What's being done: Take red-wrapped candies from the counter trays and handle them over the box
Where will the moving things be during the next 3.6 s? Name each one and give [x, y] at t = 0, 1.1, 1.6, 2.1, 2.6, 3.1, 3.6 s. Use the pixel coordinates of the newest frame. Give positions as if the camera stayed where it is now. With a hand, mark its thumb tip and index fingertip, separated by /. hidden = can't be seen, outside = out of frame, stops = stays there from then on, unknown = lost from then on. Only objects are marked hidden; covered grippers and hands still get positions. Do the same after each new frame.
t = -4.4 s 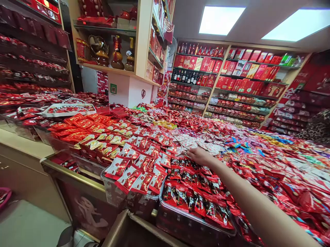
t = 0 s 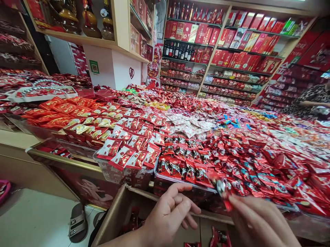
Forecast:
red and black wrapped candy: hidden hidden hidden [192, 223] [194, 223] [195, 196] hidden
left hand: [190, 199]/[192, 191] [194, 224]/[201, 214] [194, 221]/[199, 213] [199, 214]/[201, 215] [199, 210]/[199, 215] [186, 193]/[187, 182] [188, 210]/[192, 194]

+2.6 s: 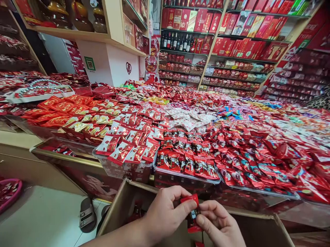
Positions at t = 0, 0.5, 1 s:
red and black wrapped candy: [192, 213] [193, 187] hidden
left hand: [197, 201]/[197, 205] [184, 185]/[185, 174] [187, 200]/[190, 185]
right hand: [199, 215]/[199, 208] [206, 199]/[200, 195] [196, 150]/[196, 154]

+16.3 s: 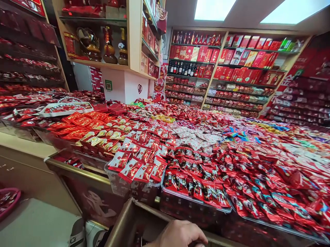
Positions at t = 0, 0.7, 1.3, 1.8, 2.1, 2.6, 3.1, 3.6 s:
red and black wrapped candy: hidden outside [206, 246] [211, 244] [199, 223] [168, 155] [172, 158] hidden
left hand: outside/[210, 246] [208, 246]/[212, 242] [206, 231]/[208, 229] outside/[203, 223] [208, 237]/[195, 212] [168, 160]/[169, 150] [170, 161]/[170, 161] [174, 158]/[175, 155]

